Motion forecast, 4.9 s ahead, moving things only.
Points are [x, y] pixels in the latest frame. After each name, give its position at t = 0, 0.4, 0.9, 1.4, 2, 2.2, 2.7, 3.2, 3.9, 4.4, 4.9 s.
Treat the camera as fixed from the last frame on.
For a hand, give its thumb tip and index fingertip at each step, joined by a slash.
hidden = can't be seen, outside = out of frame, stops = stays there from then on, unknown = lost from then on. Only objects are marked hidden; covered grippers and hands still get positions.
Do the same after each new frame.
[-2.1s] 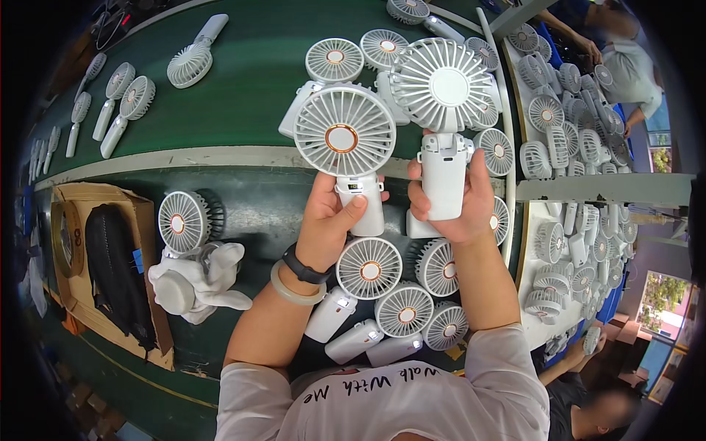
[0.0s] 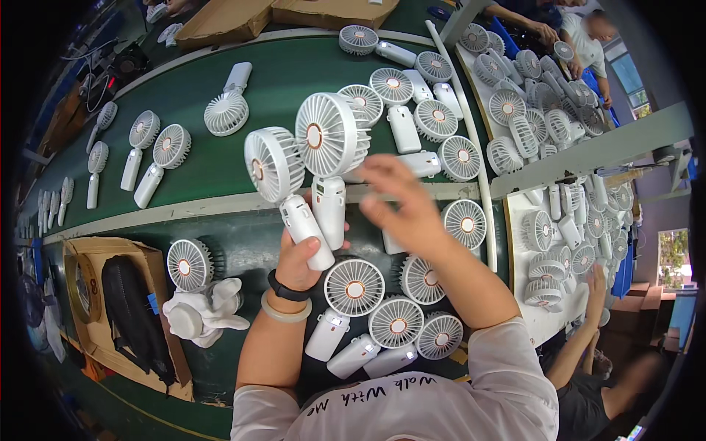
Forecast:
white handheld fan: [288, 193] [280, 193] [275, 195] [281, 197] [288, 201] [288, 205] [293, 206] [302, 208] [385, 153] [368, 148] hidden
white handheld fan: [330, 165] [316, 167] [306, 171] [313, 175] [318, 178] [322, 181] [326, 183] [336, 180] [421, 158] [398, 156] hidden
white handheld fan: [355, 112] [350, 135] [387, 137] [396, 148] [393, 149] [391, 153] [393, 157] [392, 154] [465, 173] [434, 172] [611, 291]
white handheld fan: [162, 163] [162, 163] [162, 163] [162, 163] [162, 163] [162, 163] [162, 163] [162, 163] [162, 163] [287, 134] [356, 153]
left hand: [318, 242]/[318, 188] [321, 239]/[313, 187] [319, 240]/[314, 193] [327, 245]/[316, 192] [336, 255]/[331, 203] [341, 262]/[334, 207] [341, 262]/[335, 199] [354, 265]/[343, 195] [381, 279]/[381, 219] [269, 172]/[250, 141] [307, 194]/[336, 175]
right hand: [366, 198]/[365, 167] [349, 160]/[369, 140] [432, 167]/[386, 168] [410, 175]/[382, 169] [394, 181]/[386, 160] [386, 189]/[389, 162] [384, 190]/[388, 157] [378, 192]/[384, 153] [480, 192]/[387, 162] [430, 213]/[378, 177] [595, 292]/[592, 285]

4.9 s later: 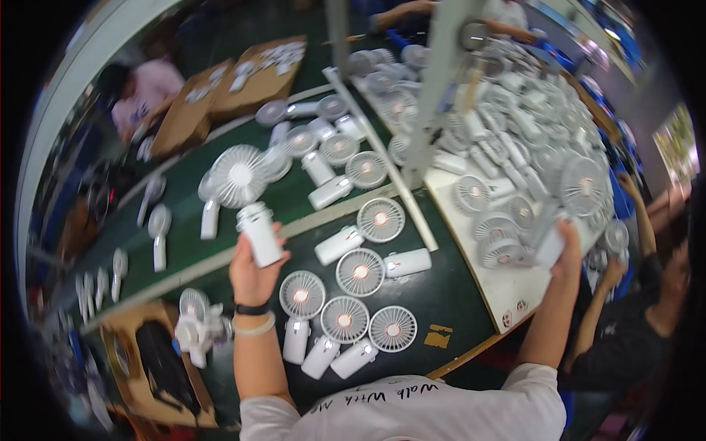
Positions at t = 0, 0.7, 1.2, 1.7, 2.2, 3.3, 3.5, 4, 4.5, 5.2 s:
white handheld fan: [247, 201] [234, 224] [228, 227] [224, 226] [227, 227] [230, 231] [228, 231] [219, 237] [213, 237] [210, 240]
white handheld fan: [210, 203] [210, 203] [210, 203] [222, 187] [214, 199] [249, 197] [248, 198] [247, 196] [213, 216] [211, 220]
white handheld fan: [265, 157] [265, 157] [265, 157] [265, 157] [265, 157] [265, 157] [265, 157] [265, 157] [265, 157] [281, 198]
left hand: [242, 237]/[261, 220] [271, 247]/[256, 226] [268, 244]/[259, 225] [260, 243]/[256, 227] [265, 244]/[257, 226] [287, 255]/[279, 239] [288, 258]/[277, 237] [278, 258]/[269, 229] [267, 260]/[258, 232] [262, 262]/[254, 231]
right hand: [559, 222]/[556, 217] [548, 194]/[562, 177] [273, 204]/[259, 191] [261, 200]/[252, 178] [298, 200]/[273, 197] [294, 216]/[292, 198] [294, 219]/[291, 201] [292, 219]/[290, 201] [289, 186]/[281, 157] [297, 176]/[279, 167]

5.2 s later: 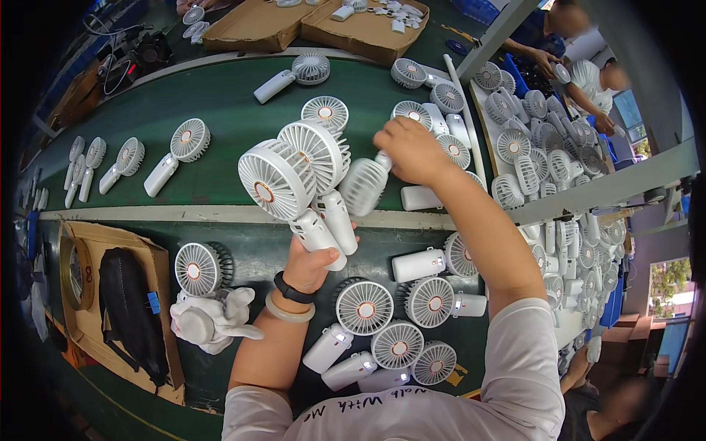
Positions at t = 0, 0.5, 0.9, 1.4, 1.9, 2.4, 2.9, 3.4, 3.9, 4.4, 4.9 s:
white handheld fan: [291, 203] [296, 201] [312, 204] [312, 208] [310, 211] [454, 237] [519, 278] hidden hidden hidden hidden
white handheld fan: [322, 183] [329, 184] [347, 193] [350, 195] [351, 197] [491, 249] [550, 296] hidden hidden hidden hidden
white handheld fan: [372, 174] [414, 183] [411, 192] [414, 188] [413, 190] [536, 276] [580, 324] [602, 273] hidden hidden hidden
white handheld fan: [443, 194] [443, 194] [443, 194] [443, 194] [443, 194] [440, 188] [438, 184] [405, 197] [391, 203] [340, 199] [334, 203]
left hand: [339, 252]/[329, 202] [335, 254]/[326, 193] [339, 264]/[340, 201] [343, 267]/[347, 203] [352, 269]/[350, 206] [428, 361]/[470, 305] [409, 204]/[412, 178] [375, 243]/[399, 229] [377, 268]/[401, 235] [352, 229]/[348, 202] [349, 235]/[339, 202]
right hand: [396, 157]/[381, 137] [450, 199]/[399, 192] [416, 213]/[402, 193] [403, 217]/[402, 195] [403, 219]/[399, 198] [516, 306]/[462, 244] [550, 329]/[529, 291] [592, 268]/[582, 261] [592, 275]/[598, 281] [470, 245]/[455, 226] [306, 165]/[306, 140]

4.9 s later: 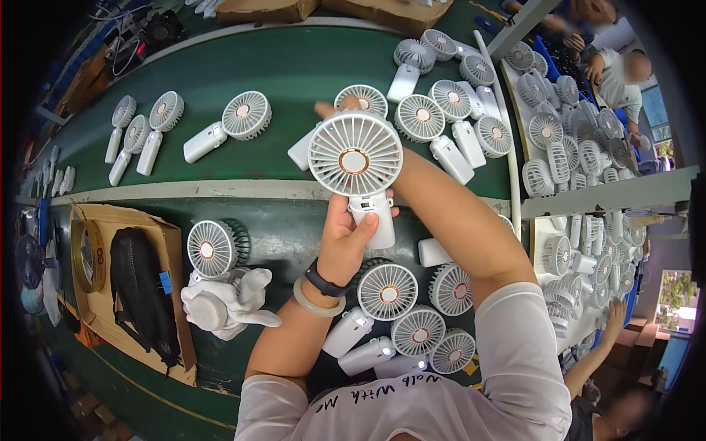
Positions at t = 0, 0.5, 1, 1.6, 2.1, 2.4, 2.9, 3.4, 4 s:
white handheld fan: [434, 135] [434, 135] [434, 135] [434, 135] [434, 135] [434, 135] [453, 152] [439, 212] [471, 268]
white handheld fan: [361, 178] [364, 178] [341, 163] [391, 181] [399, 195] [394, 196] [315, 213] [300, 249] [443, 229]
white handheld fan: [340, 119] [381, 135] [476, 179] [501, 174] [515, 187] [482, 185] [367, 188] [350, 217] [489, 215]
left hand: [376, 213]/[366, 176] [382, 214]/[373, 176] [373, 202]/[355, 171] [436, 249]/[425, 177] [447, 267]/[429, 178] [439, 266]/[422, 194] [359, 274]/[358, 206] [345, 310]/[351, 214] [440, 323]/[439, 252]
right hand: [329, 137]/[330, 110] [413, 148]/[392, 143] [458, 211]/[436, 184] [453, 206]/[454, 170] [459, 210]/[459, 174] [434, 226]/[435, 182] [498, 179]/[449, 180] [434, 258]/[427, 216] [444, 323]/[437, 234]

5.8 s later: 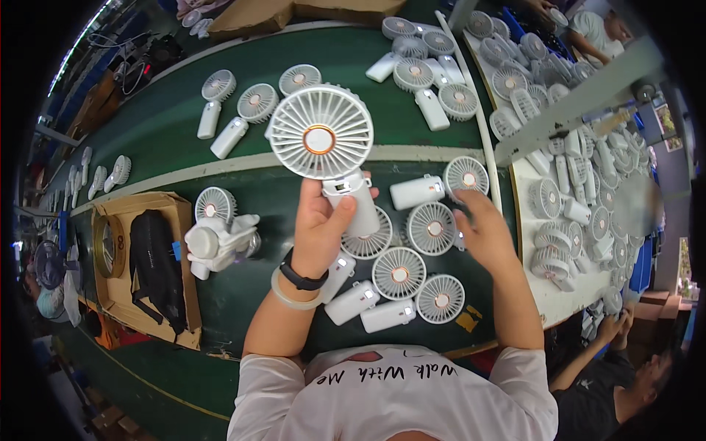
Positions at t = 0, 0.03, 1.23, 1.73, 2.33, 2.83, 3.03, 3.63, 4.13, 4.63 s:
white handheld fan: [331, 158] [328, 154] [315, 122] [306, 134] [312, 135] [285, 137] [290, 138] [292, 146] [298, 148] [275, 143]
white handheld fan: [445, 184] [445, 184] [432, 149] [412, 122] [340, 128] [325, 130] [327, 132] [338, 143] [346, 148] [317, 148]
white handheld fan: [421, 90] [421, 90] [421, 90] [421, 90] [419, 89] [434, 96] [447, 102] [401, 110] [399, 113] [335, 121]
left hand: [350, 201]/[337, 163] [352, 196]/[338, 156] [334, 154]/[326, 130] [362, 178]/[349, 150] [356, 192]/[355, 143] [315, 195]/[340, 126] [321, 196]/[343, 130] [343, 199]/[350, 125] [349, 202]/[356, 135] [313, 191]/[324, 129]
right hand: [464, 218]/[465, 194] [446, 206]/[448, 181] [430, 187]/[418, 156] [404, 152]/[407, 123] [414, 119]/[436, 102] [471, 130]/[431, 117] [465, 133]/[423, 123] [398, 145]/[400, 113] [394, 147]/[395, 118] [401, 59]/[407, 51]

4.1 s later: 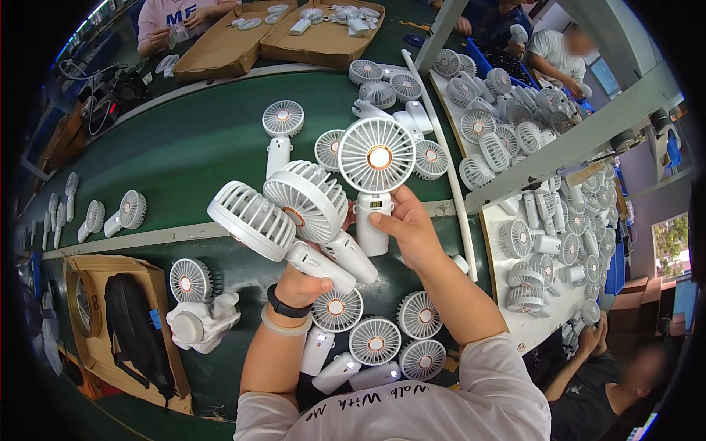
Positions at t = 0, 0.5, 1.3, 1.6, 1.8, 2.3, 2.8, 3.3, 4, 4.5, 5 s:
white handheld fan: [278, 238] [251, 233] [244, 229] [246, 230] [242, 237] [256, 252] [275, 268] [308, 282] [300, 310] [293, 316] [385, 262]
white handheld fan: [322, 219] [292, 218] [282, 221] [286, 223] [281, 226] [306, 241] [317, 253] [314, 238] [321, 263] [336, 290] [415, 270]
white handheld fan: [375, 181] [311, 193] [303, 200] [306, 200] [296, 203] [337, 217] [396, 240] [413, 234] [415, 242] [382, 281] [456, 295]
white handheld fan: [373, 101] [375, 98] [361, 83] outside [299, 20] hidden hidden hidden hidden hidden hidden
left hand: [332, 283]/[331, 203] [295, 272]/[297, 197] [272, 268]/[292, 190] [269, 268]/[293, 188] [270, 277]/[286, 194] [296, 308]/[324, 229] [325, 321]/[333, 246] [362, 336]/[345, 272] [362, 356]/[350, 259] [339, 375]/[369, 295] [405, 352]/[402, 291]
right hand: [371, 217]/[370, 183] [373, 110]/[379, 101] [375, 46]/[377, 46] outside [312, 70]/[316, 48] [356, 261]/[358, 214] [395, 277]/[390, 234] [404, 272]/[407, 227] [403, 276]/[402, 239] [414, 284]/[377, 272] [438, 331]/[390, 275]

